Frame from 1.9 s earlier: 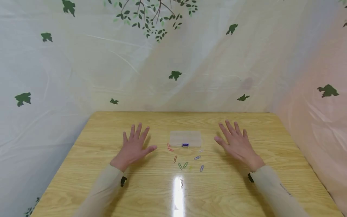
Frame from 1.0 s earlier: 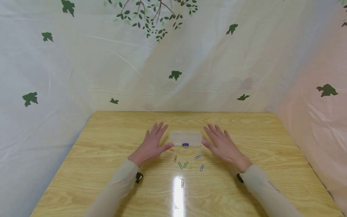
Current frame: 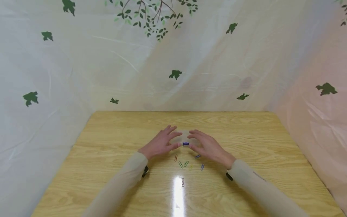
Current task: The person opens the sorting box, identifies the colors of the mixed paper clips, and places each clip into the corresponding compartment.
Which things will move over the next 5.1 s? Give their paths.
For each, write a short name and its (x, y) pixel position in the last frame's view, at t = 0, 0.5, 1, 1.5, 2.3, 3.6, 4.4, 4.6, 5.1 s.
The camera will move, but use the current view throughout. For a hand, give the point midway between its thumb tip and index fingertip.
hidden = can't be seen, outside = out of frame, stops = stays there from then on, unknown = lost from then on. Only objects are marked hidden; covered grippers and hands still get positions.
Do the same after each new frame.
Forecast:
right hand: (189, 142) (189, 144) (189, 144) (188, 145) (188, 150) (196, 141) stops

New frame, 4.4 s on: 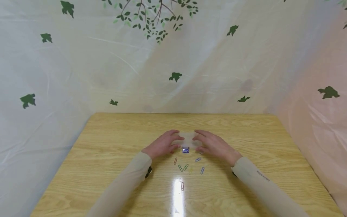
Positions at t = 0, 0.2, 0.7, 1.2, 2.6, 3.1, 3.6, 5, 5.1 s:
left hand: (183, 142) (183, 143) (179, 143) (177, 139) (176, 135) (175, 136) (174, 139) stops
right hand: (195, 145) (196, 145) (196, 146) (196, 143) (200, 132) (201, 129) (201, 125) (203, 128) (203, 128)

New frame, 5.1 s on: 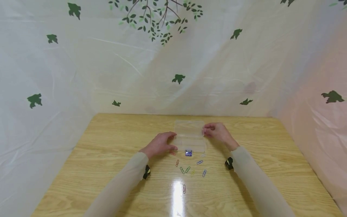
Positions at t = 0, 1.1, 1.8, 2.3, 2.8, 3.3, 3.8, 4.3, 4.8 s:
right hand: (205, 129) (207, 131) (207, 142) (208, 150) (205, 156) (208, 158) (209, 156) (209, 159) (210, 161)

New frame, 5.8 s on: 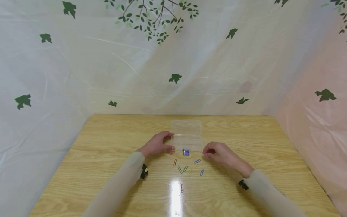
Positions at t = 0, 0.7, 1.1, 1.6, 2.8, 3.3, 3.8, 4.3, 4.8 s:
white paper clip: (204, 154) (200, 141) (198, 137) (196, 135) (197, 140) (197, 142) stops
right hand: (205, 155) (203, 142) (200, 137) (198, 135) (201, 140) (200, 144) (197, 149) (197, 159) (195, 164)

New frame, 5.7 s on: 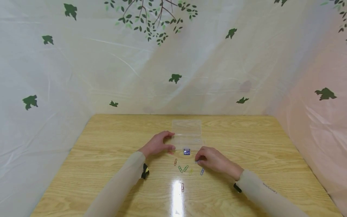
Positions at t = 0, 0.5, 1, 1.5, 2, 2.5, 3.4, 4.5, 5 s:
blue paper clip: (197, 162) (197, 162) (197, 161) (197, 153) (198, 148) (196, 142) (194, 143) (195, 147) (195, 147)
right hand: (197, 162) (198, 163) (198, 161) (199, 154) (199, 148) (198, 143) (194, 143) (199, 144) (201, 158)

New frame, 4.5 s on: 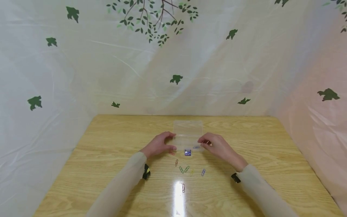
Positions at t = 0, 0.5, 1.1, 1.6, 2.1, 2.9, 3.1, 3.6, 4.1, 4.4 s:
blue paper clip: (203, 172) (203, 172) (203, 172) (203, 172) (202, 173) (202, 160) (202, 155) (198, 144) stops
right hand: (200, 144) (202, 158) (202, 167) (202, 170) (203, 172) (204, 160) (204, 155) (200, 146) (199, 141) (198, 142)

